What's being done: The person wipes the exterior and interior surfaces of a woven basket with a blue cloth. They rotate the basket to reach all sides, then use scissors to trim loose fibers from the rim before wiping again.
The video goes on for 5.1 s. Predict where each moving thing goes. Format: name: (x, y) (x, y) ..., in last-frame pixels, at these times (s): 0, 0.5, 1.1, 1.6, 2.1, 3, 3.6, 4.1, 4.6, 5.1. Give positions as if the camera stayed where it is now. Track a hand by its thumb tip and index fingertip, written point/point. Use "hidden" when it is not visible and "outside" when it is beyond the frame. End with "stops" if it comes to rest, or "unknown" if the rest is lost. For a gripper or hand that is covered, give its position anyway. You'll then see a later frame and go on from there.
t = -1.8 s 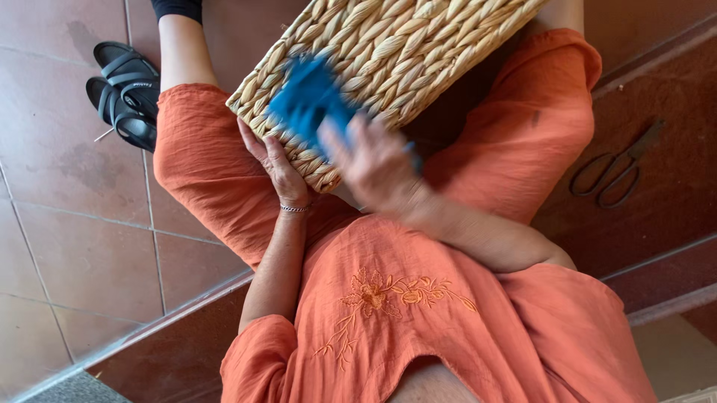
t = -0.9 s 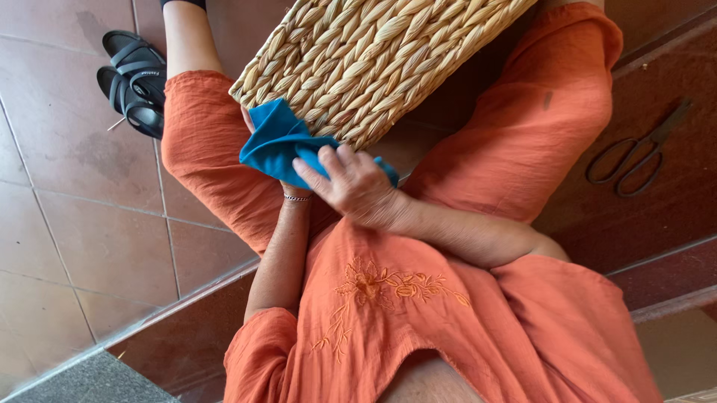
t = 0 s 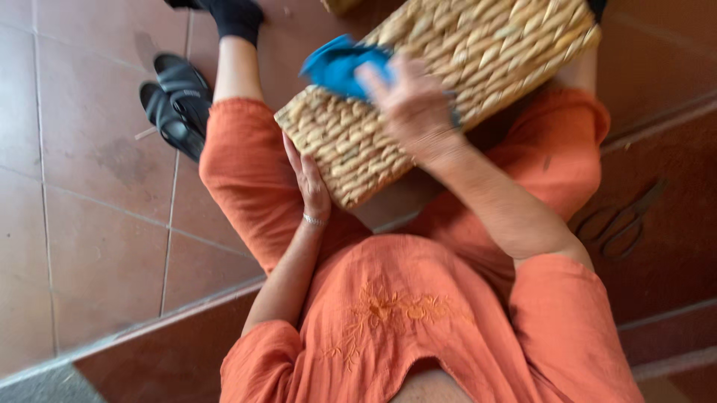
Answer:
woven rectangular basket: (437, 81) (436, 62) (439, 83) (440, 55) (470, 125) (472, 213) (448, 158) (459, 164) (465, 127) (471, 122)
blue cloth: (350, 69) (366, 60) (609, 1) (483, 78) (674, 81) (594, 158) (360, 318) (519, 58) (378, 231) (419, 174)
left hand: (306, 156)/(287, 133) (317, 138)/(299, 115) (330, 104)/(305, 79) outside (539, 3)/(525, 10) (369, 201)/(370, 199) (327, 156)/(338, 169) (350, 171)/(358, 176) (339, 153)/(353, 165) (339, 144)/(356, 143)
right hand: (385, 84)/(375, 74) (382, 106)/(383, 87) (601, 12)/outside (500, 109)/(518, 74) (684, 109)/outside (609, 137)/(644, 128) (391, 330)/(383, 315) (536, 74)/(547, 50) (424, 249)/(405, 244) (435, 213)/(433, 195)

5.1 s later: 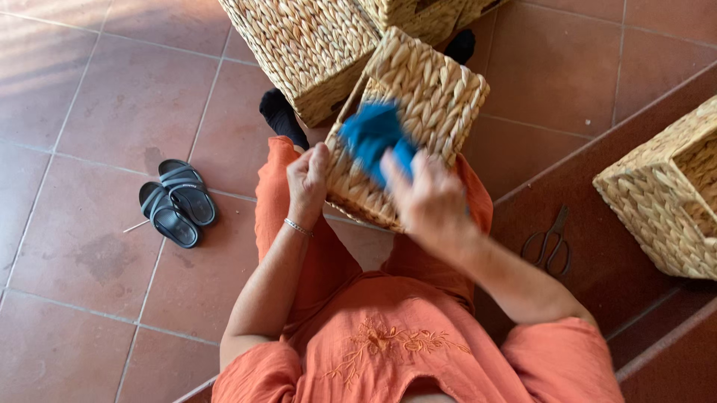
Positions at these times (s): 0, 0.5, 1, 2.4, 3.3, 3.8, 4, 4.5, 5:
woven rectangular basket: (409, 123) (411, 138) (409, 133) (415, 115) (403, 119) (413, 110) (394, 125) (356, 152) (339, 167)
blue cloth: (379, 140) (475, 69) (386, 164) (385, 132) (444, 28) (357, 174) (450, 57) (458, 82) (440, 142)
left hand: (322, 149)/(334, 157) (330, 153)/(341, 168) (320, 148)/(328, 166) (333, 128)/(340, 149) (334, 118)/(344, 135) (315, 126)/(324, 148) (312, 127)/(317, 152) (262, 176)/(261, 199) (237, 202)/(250, 165)
right hand: (396, 173)/(391, 153) (474, 63)/(484, 30) (422, 184)/(410, 171) (413, 158)/(402, 136) (453, 66)/(458, 42) (401, 194)/(379, 177) (452, 67)/(460, 72) (458, 86)/(458, 64) (444, 137)/(442, 131)

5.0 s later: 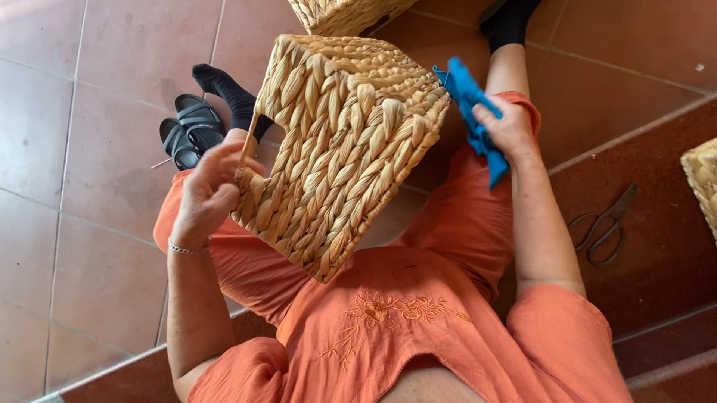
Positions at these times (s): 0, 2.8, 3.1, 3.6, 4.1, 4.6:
woven rectangular basket: (342, 151) (381, 123) (379, 121) (376, 127) (383, 123) (384, 119)
blue cloth: (473, 110) (371, 81) (384, 83) (411, 86) (293, 175) (444, 56)
left hand: (228, 191)/(240, 151) (267, 125)/(271, 147) (263, 127)/(270, 148) (261, 128)/(269, 151) (261, 134)/(272, 152) (265, 125)/(273, 149)
right hand: (478, 106)/(478, 95) (395, 87)/(404, 72) (425, 74)/(425, 51) (427, 97)/(429, 90) (312, 195)/(294, 183) (450, 49)/(453, 40)

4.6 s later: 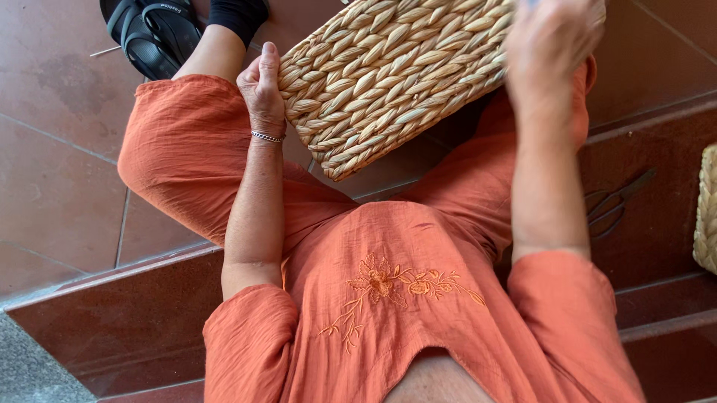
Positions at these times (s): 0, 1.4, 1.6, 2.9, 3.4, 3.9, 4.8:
woven rectangular basket: (420, 67) (419, 70) (417, 67) (407, 83) (422, 78) (416, 78) (460, 25)
blue cloth: (524, 3) hidden (508, 5) hidden (333, 102) (393, 91) (602, 54)
left hand: (266, 46)/(274, 80) (261, 56)/(270, 86) (259, 57)/(269, 87) (278, 51)/(280, 53) (275, 61)/(270, 89) (278, 46)/(278, 51) outside/(296, 16)

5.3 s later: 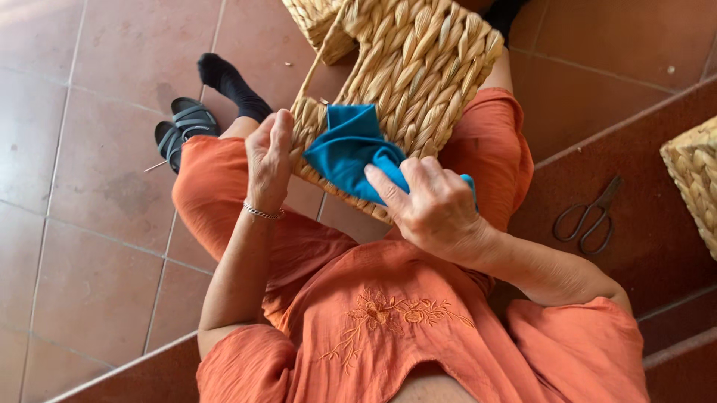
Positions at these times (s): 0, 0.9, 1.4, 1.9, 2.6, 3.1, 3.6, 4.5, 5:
woven rectangular basket: (398, 95) (411, 93) (412, 88) (398, 114) (401, 96) (378, 54) (385, 54) (381, 17) (384, 22)
blue cloth: (358, 154) (371, 67) (345, 180) (454, 39) outside outside outside outside outside
left hand: (286, 118)/(301, 129) (312, 104)/(327, 120) (299, 104)/(323, 112) (302, 101)/(325, 108) (308, 89)/(319, 105) (279, 55)/(293, 67) (287, 59)/(298, 68) (290, 13)/(296, 29) (297, 3)/(305, 24)
right hand: (393, 191)/(370, 166) (404, 89)/(403, 70) (387, 197)/(367, 175) (440, 53)/(449, 38) (482, 13)/outside outside (425, 30)/outside outside outside

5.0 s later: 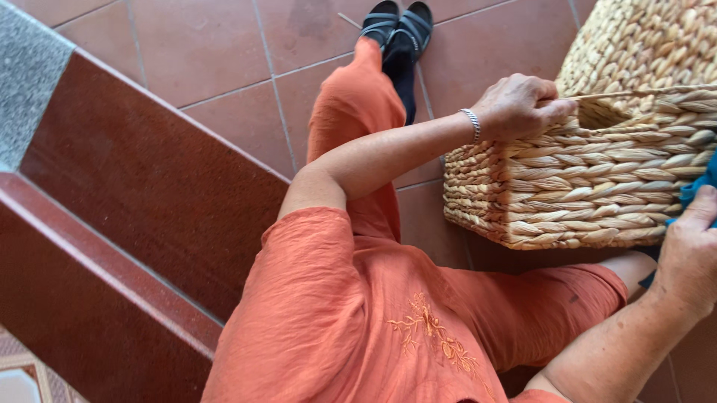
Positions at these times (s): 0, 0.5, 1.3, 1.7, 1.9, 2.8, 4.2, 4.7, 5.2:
woven rectangular basket: (588, 174) (587, 173) (595, 183) (576, 201) (592, 203) (580, 202) (569, 215) (484, 158) (435, 110)
blue cloth: (701, 190) (655, 184) (569, 172) (680, 168) (489, 215) (507, 204) (482, 227) (612, 285) (529, 240)
left hand: (573, 106)/(554, 115) (581, 103)/(558, 115) (557, 118)/(543, 133) (529, 138)/(527, 147) (518, 141)/(518, 148) (497, 138)/(501, 142) (480, 141)/(477, 157) (418, 67)/(411, 87) (335, 8)/(367, 23)

